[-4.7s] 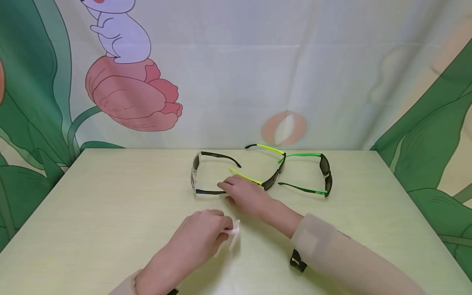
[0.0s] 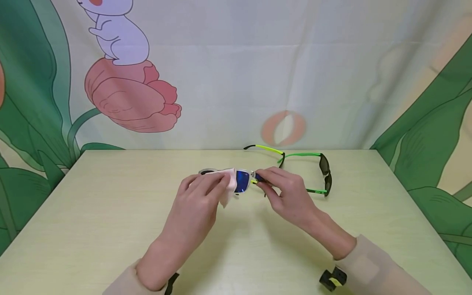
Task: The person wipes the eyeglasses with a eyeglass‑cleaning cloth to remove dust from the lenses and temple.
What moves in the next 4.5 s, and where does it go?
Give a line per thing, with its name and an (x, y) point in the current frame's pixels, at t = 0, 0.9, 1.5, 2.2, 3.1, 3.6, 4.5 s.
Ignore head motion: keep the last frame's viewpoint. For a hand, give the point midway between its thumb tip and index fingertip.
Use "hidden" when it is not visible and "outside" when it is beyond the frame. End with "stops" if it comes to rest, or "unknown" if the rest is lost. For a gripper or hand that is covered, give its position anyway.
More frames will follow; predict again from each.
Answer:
clear-framed sunglasses with blue lenses and black temples: (240, 179) (235, 174) (228, 174) (223, 174) (234, 172) stops
pale pink cleaning cloth: (229, 181) (240, 185) (242, 188) (242, 185) (222, 178) stops
left hand: (218, 183) (232, 186) (231, 187) (235, 186) (217, 181) (217, 177) (216, 177)
right hand: (248, 177) (247, 179) (247, 179) (246, 179) (256, 176) stops

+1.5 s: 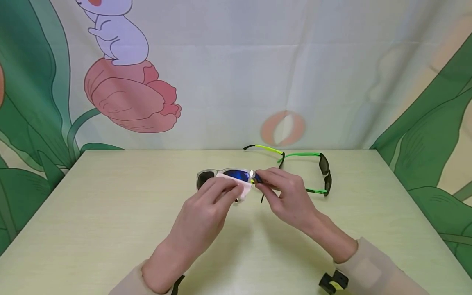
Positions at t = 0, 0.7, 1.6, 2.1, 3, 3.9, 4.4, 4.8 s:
clear-framed sunglasses with blue lenses and black temples: (228, 174) (222, 174) (234, 172) (234, 172) (233, 169) (233, 171) (235, 170) (241, 187)
pale pink cleaning cloth: (241, 188) (242, 185) (221, 178) (220, 176) (220, 176) (219, 178) (220, 184) (223, 193)
left hand: (231, 187) (235, 186) (216, 181) (216, 177) (216, 177) (210, 181) (212, 182) (216, 180)
right hand: (247, 179) (246, 179) (256, 176) (255, 176) (256, 173) (256, 175) (259, 174) (261, 176)

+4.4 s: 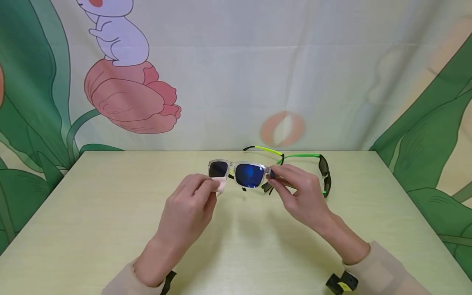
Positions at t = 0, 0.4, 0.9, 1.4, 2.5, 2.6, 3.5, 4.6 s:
clear-framed sunglasses with blue lenses and black temples: (235, 170) (241, 188) (241, 195) (245, 200) (248, 208) (247, 207) (245, 204) (249, 199)
pale pink cleaning cloth: (220, 184) (223, 194) (229, 195) (234, 202) (238, 209) (237, 209) (237, 208) (244, 200)
left hand: (212, 183) (216, 181) (224, 187) (230, 195) (234, 204) (233, 204) (227, 203) (232, 200)
right hand: (259, 175) (261, 177) (260, 182) (259, 184) (260, 181) (262, 179) (256, 191) (249, 193)

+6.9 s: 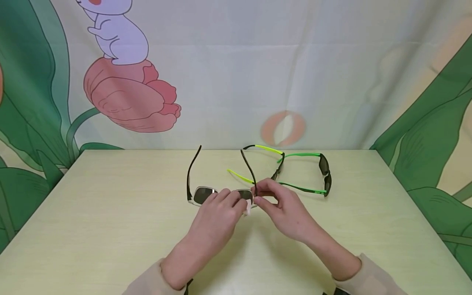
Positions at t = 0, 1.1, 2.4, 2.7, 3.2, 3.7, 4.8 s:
clear-framed sunglasses with blue lenses and black temples: (212, 194) (240, 189) (242, 193) (243, 194) (244, 194) (245, 195) (247, 200)
pale pink cleaning cloth: (248, 206) (227, 192) (229, 196) (230, 197) (230, 191) (233, 196) (234, 203)
left hand: (235, 204) (219, 194) (220, 195) (220, 196) (221, 191) (226, 197) (227, 201)
right hand: (245, 192) (254, 186) (258, 185) stops

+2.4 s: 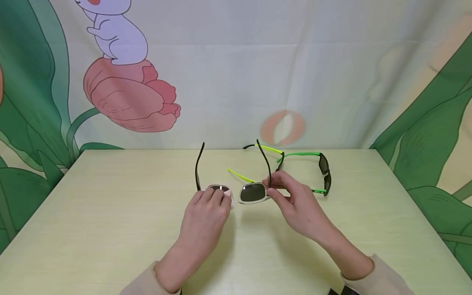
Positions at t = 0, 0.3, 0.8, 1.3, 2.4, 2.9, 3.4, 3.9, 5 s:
clear-framed sunglasses with blue lenses and black temples: (242, 193) (243, 193) (244, 193) (245, 195) (246, 200) (247, 197) (254, 190) (264, 185) (271, 197)
pale pink cleaning cloth: (229, 196) (229, 196) (230, 191) (233, 196) (234, 203) (236, 203) (245, 204) (249, 208) (249, 221)
left hand: (220, 194) (219, 196) (221, 190) (225, 196) (226, 200) (230, 198) (236, 197) (239, 202) (231, 215)
right hand: (258, 184) (258, 184) (259, 184) (259, 184) (258, 183) (255, 180) (245, 185) (250, 180) (260, 177)

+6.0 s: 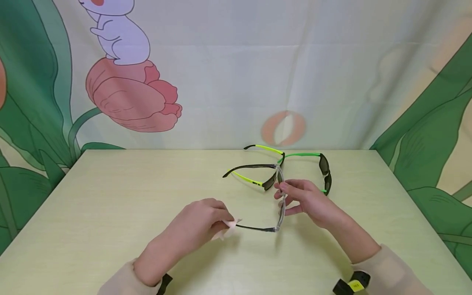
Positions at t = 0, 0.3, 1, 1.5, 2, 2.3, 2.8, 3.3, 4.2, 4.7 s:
clear-framed sunglasses with blue lenses and black temples: (284, 199) (279, 201) (270, 202) (275, 201) (285, 199) (282, 201) (273, 203) (272, 202) (292, 200) (287, 207)
pale pink cleaning cloth: (228, 228) (233, 233) (255, 237) (246, 231) (237, 227) (235, 229) (249, 238) (253, 235) (219, 208) (218, 204)
left hand: (227, 217) (229, 221) (244, 225) (240, 222) (231, 219) (230, 220) (240, 226) (244, 225) (218, 196) (218, 190)
right hand: (267, 183) (264, 185) (256, 185) (261, 184) (268, 182) (267, 183) (259, 185) (259, 183) (275, 182) (269, 189)

